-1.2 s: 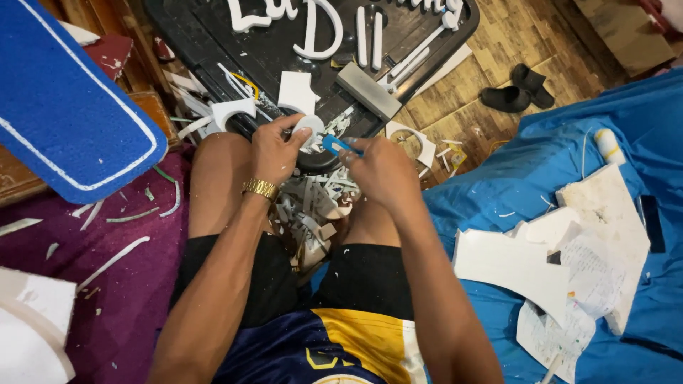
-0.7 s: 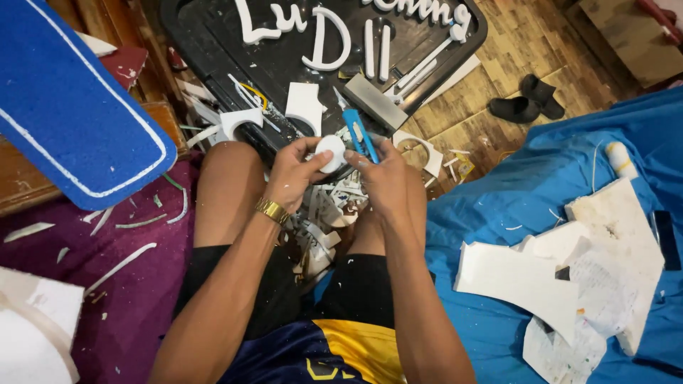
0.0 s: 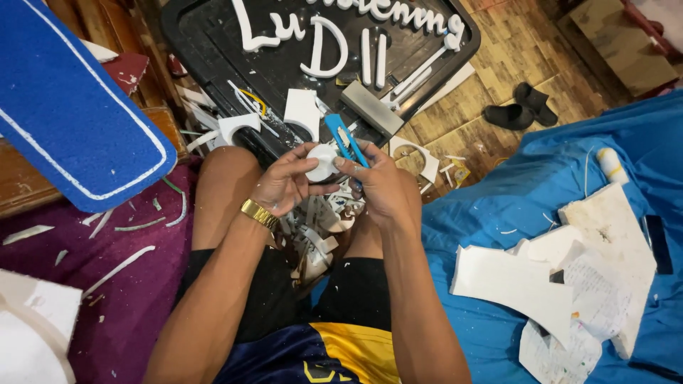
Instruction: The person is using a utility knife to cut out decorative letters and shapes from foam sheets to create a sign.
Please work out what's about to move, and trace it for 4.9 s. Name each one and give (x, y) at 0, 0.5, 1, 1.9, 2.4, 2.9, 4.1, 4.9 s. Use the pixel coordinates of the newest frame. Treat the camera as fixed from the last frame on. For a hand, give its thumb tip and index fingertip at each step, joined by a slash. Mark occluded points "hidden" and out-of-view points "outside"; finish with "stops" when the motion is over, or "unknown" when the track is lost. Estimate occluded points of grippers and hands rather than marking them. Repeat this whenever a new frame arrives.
blue utility knife: (344, 138) (341, 137) (345, 141) (342, 146) (346, 144) (324, 152) (372, 133) (358, 150)
left hand: (314, 159)/(322, 149) (311, 156)/(318, 149) (325, 159)/(327, 152) (328, 159)/(328, 159) (321, 156)/(319, 154) (319, 166)/(319, 169) (320, 165)/(324, 166) (313, 148)/(308, 148)
right hand: (335, 162)/(345, 150) (332, 159)/(343, 151) (334, 161)/(348, 152) (338, 174)/(350, 144) (336, 168)/(355, 137) (327, 176)/(335, 135) (359, 157)/(381, 135) (337, 165)/(348, 164)

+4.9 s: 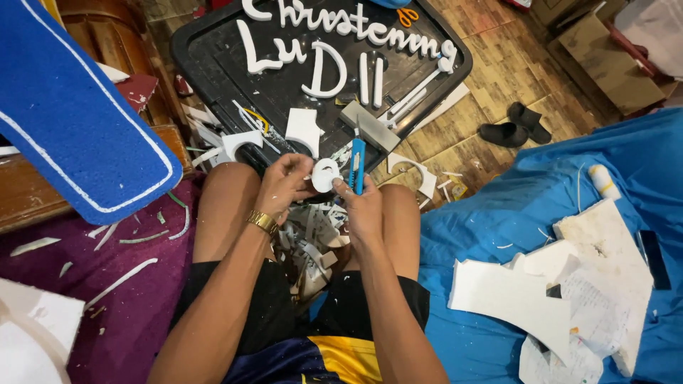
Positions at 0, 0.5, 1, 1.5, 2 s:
blue utility knife: (356, 164) (358, 162) (345, 185) (341, 186) (335, 181)
small round white foam piece: (326, 175) (325, 171) (307, 164) stops
left hand: (313, 163)/(309, 162) (325, 170)/(317, 159) (310, 160)/(304, 153) stops
right hand: (336, 179)/(347, 178) (336, 176)/(346, 177) (349, 201)/(345, 175) (346, 207)/(343, 176) (339, 203)/(341, 173)

